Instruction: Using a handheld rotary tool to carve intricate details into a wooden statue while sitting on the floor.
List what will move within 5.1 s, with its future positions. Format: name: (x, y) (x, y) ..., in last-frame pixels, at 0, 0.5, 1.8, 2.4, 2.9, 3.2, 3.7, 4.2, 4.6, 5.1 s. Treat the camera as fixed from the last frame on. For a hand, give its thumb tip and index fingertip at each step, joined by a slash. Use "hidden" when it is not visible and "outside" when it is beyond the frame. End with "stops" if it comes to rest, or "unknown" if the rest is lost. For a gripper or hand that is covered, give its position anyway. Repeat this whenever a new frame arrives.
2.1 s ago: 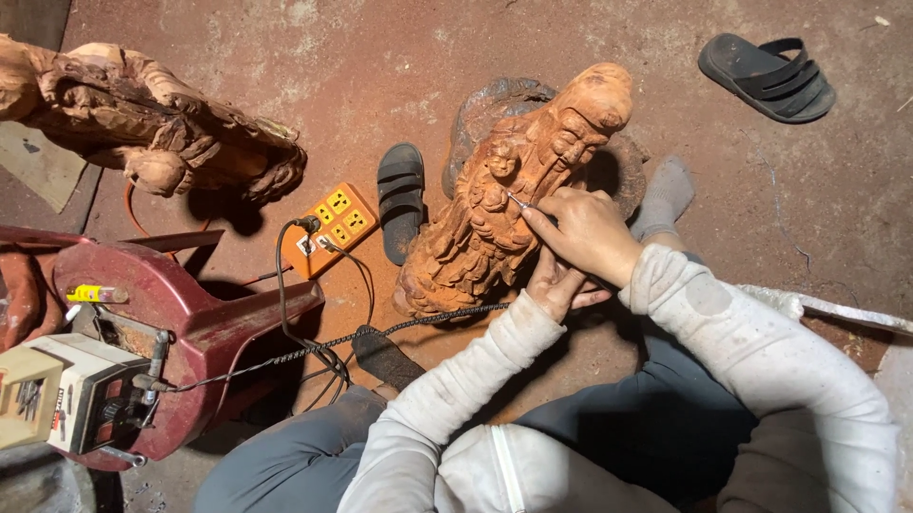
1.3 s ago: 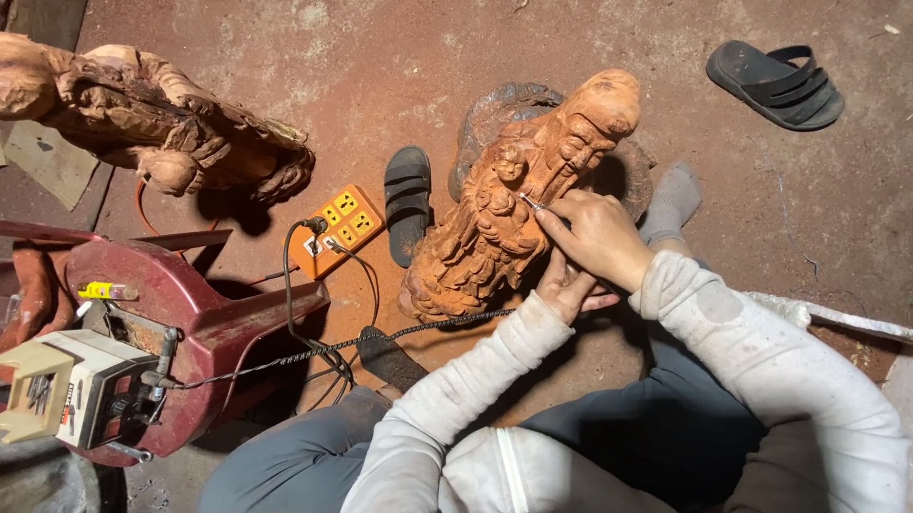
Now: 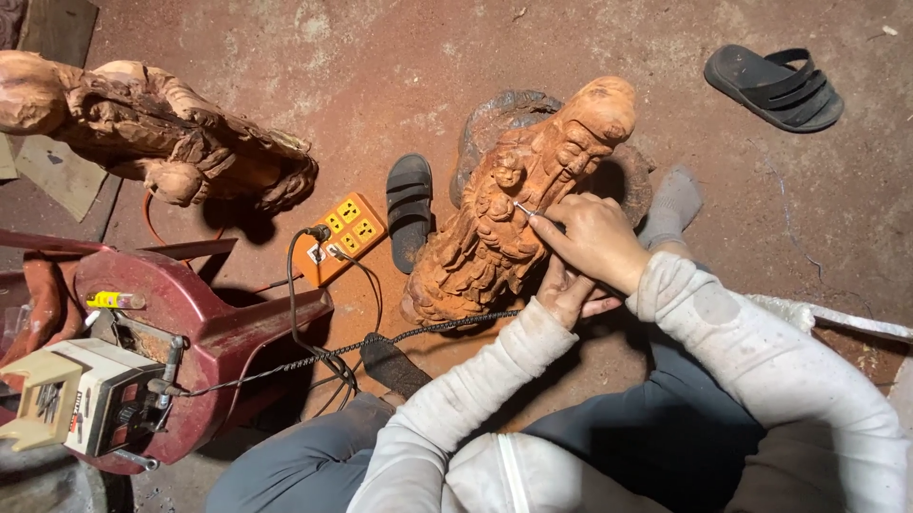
dark handheld rotary carving tool: (572, 251) (572, 251) (591, 273) (565, 290) (588, 280) (587, 274) (588, 272) (578, 273) (582, 291) (517, 334)
left hand: (596, 271)/(579, 243) (596, 270)/(578, 244) (602, 281)/(588, 249) (560, 287)/(573, 279) (600, 287)/(593, 262) (608, 287)/(604, 263) (614, 286)/(612, 259) (597, 282)/(587, 260) (585, 303)/(577, 270) (530, 342)/(527, 331)
right hand: (537, 220)/(552, 228) (536, 221)/(551, 227) (543, 227)/(560, 238) (539, 241)/(557, 260) (543, 242)/(560, 249) (541, 243)/(561, 248) (543, 241)/(565, 248) (530, 247)/(552, 251) (531, 253)/(556, 259) (506, 297)/(519, 306)

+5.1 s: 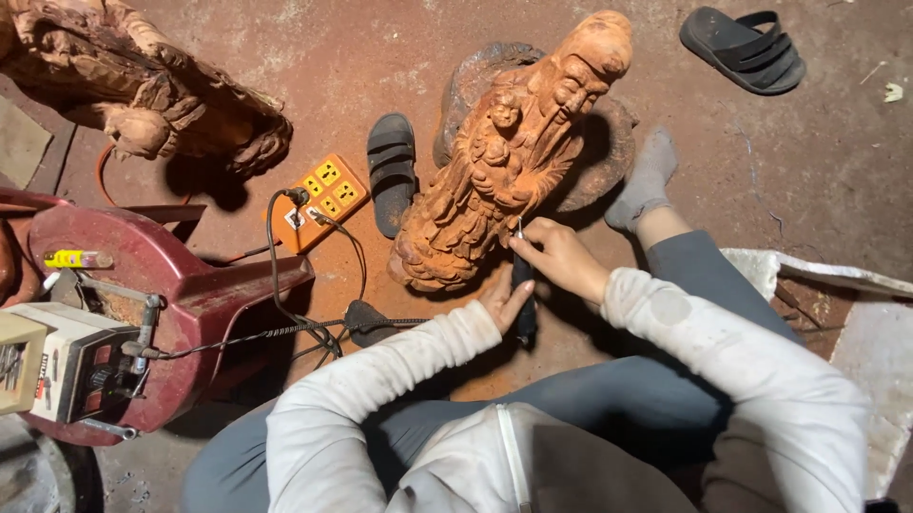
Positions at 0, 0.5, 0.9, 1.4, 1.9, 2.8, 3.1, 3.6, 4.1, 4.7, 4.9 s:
dark handheld rotary carving tool: (524, 282) (500, 267) (504, 268) (504, 267) (501, 265) stops
left hand: (537, 289)/(531, 281) (511, 270)/(503, 262) (517, 268)/(510, 264) (513, 267)/(507, 267) (512, 267)/(507, 263) (510, 268)/(501, 254) (510, 268)/(500, 255) (511, 268)/(501, 252) stops
right hand: (514, 243)/(525, 254) (499, 220)/(499, 238) (503, 215)/(499, 236) (501, 214)/(496, 234) stops

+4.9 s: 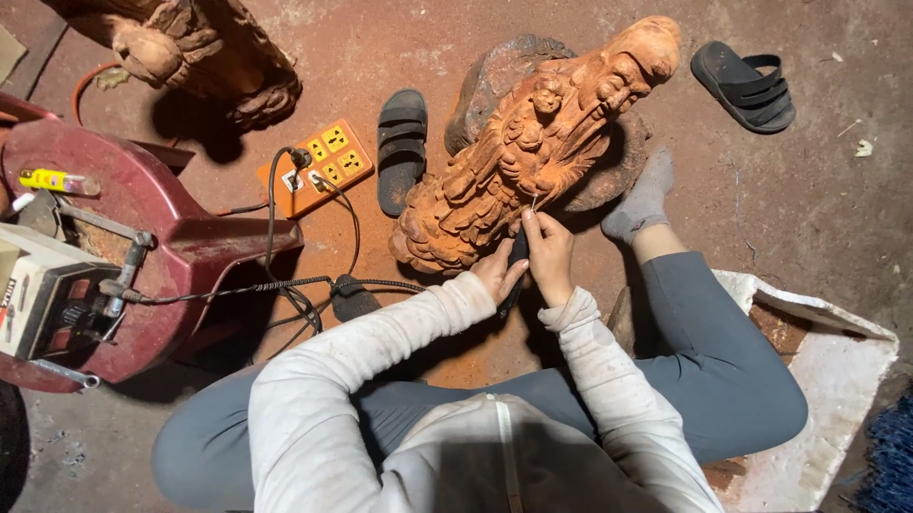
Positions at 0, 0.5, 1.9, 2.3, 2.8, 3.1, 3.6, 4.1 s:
dark handheld rotary carving tool: (518, 252) (518, 253) (520, 253) (517, 247) (504, 235) stops
left hand: (533, 262)/(516, 246) (532, 264)/(516, 245) (533, 263)/(517, 246) (530, 257)/(517, 245) (513, 250)/(503, 236) (500, 247)/(501, 211) (502, 244)/(517, 208) (497, 249)/(509, 213)
right hand: (524, 212)/(513, 228) (523, 212)/(513, 231) (532, 210)/(520, 226) (527, 205)/(523, 227) (515, 197)/(507, 225) (516, 198)/(504, 221) stops

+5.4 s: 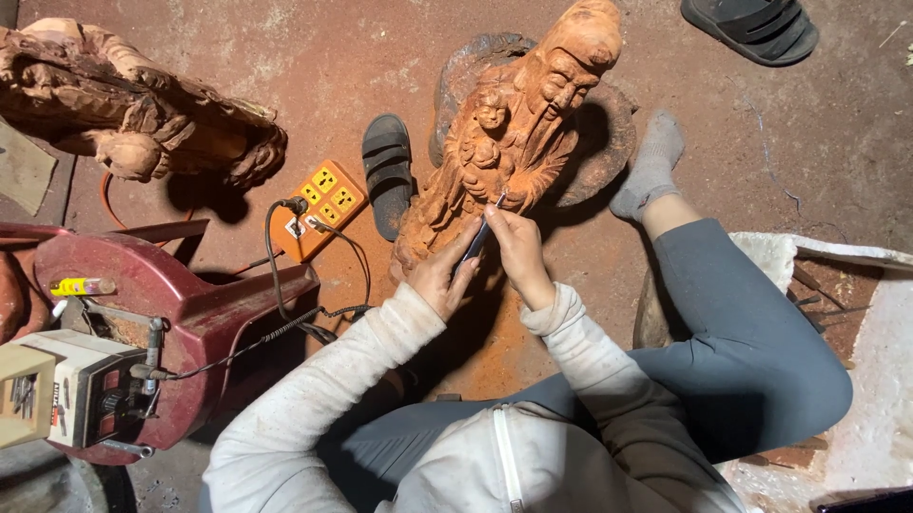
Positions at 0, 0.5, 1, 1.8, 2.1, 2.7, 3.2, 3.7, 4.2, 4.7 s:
dark handheld rotary carving tool: (474, 245) (472, 243) (460, 216) (469, 207) (482, 208) (480, 211) (475, 217) (474, 222) (470, 257) (398, 334)
left hand: (475, 264)/(479, 224) (474, 262)/(481, 222) (458, 228)/(474, 200) (480, 220)/(488, 189) (485, 212)/(489, 187) (487, 213)/(486, 194) (490, 215)/(480, 202) (495, 226)/(489, 201) (381, 251)/(361, 246) (291, 356)/(297, 336)
right hand: (484, 205)/(482, 236) (485, 206)/(480, 237) (501, 176)/(486, 184) (508, 188)/(483, 177) (518, 171)/(490, 166) (516, 179)/(489, 169) (498, 188)/(475, 177) (509, 193)/(480, 193) (508, 207)/(478, 215) (366, 337)/(365, 327)

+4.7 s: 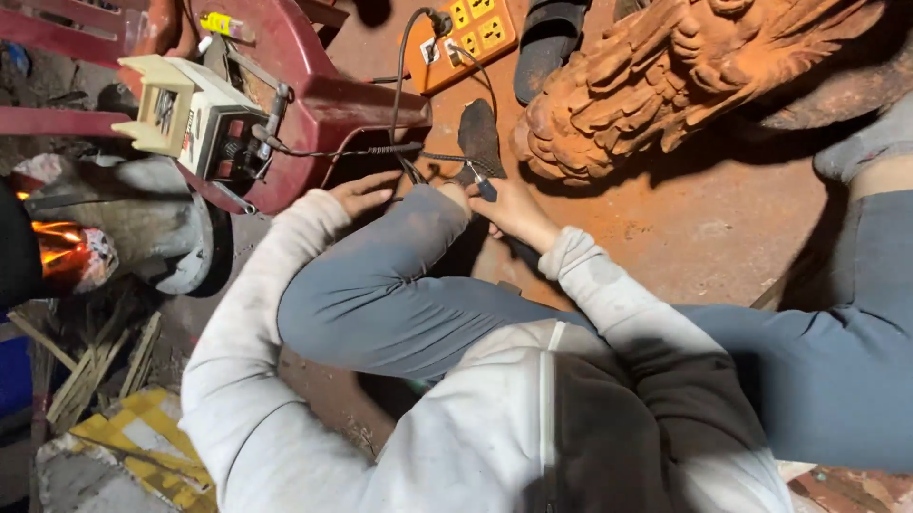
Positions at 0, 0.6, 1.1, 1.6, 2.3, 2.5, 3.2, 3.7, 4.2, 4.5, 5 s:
dark handheld rotary carving tool: (502, 214) (482, 250) (494, 263) (546, 220) (631, 132) (641, 127) (645, 128) (653, 124) (658, 104) (658, 102) (657, 94)
left hand: (391, 193)/(400, 177) (419, 208)/(426, 207) (415, 218)/(410, 229) (450, 220)/(432, 221) (623, 174)/(644, 70) (630, 166)/(666, 84) (628, 158)/(679, 87) (633, 161)/(687, 86) (639, 149)/(682, 66) (644, 147)/(688, 60) (646, 145)/(681, 49)
right hand: (469, 204)/(471, 194) (454, 241)/(456, 240) (472, 254)/(456, 242) (531, 177)/(519, 170) (673, 91)/(629, 103) (683, 83)/(647, 110) (695, 94)/(659, 122) (699, 88)/(666, 123) (707, 51)/(672, 103) (705, 48)/(671, 99) (703, 32)/(669, 88)

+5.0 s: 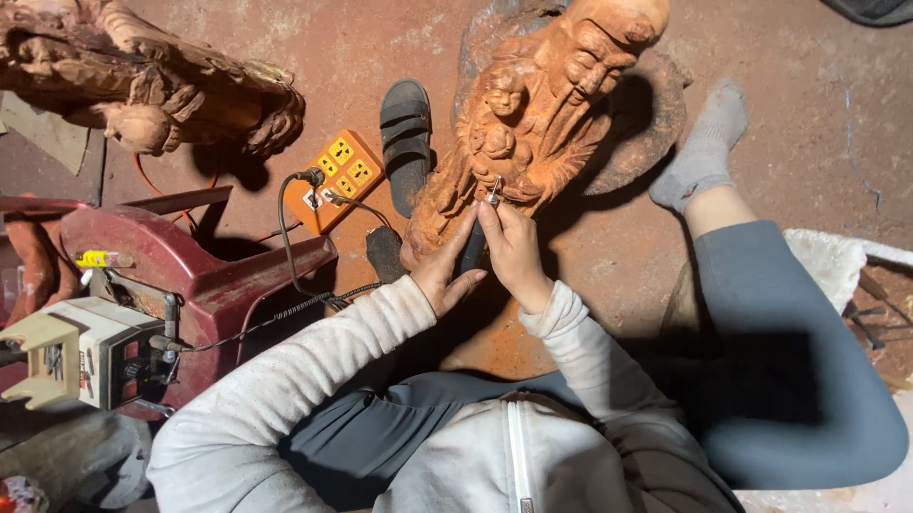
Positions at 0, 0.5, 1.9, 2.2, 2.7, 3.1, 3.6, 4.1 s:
dark handheld rotary carving tool: (474, 241) (464, 230) (438, 197) stops
left hand: (487, 271)/(477, 205) (480, 265)/(467, 193) (445, 226)/(446, 170) (454, 223)/(457, 166) (453, 224)/(451, 169) (456, 226)/(453, 170) (460, 225)/(454, 167) (454, 228)/(450, 174)
right hand: (479, 201)/(480, 234) (470, 201)/(474, 234) (453, 171)/(450, 206) (458, 170)/(455, 207) (453, 172)/(453, 207) stops

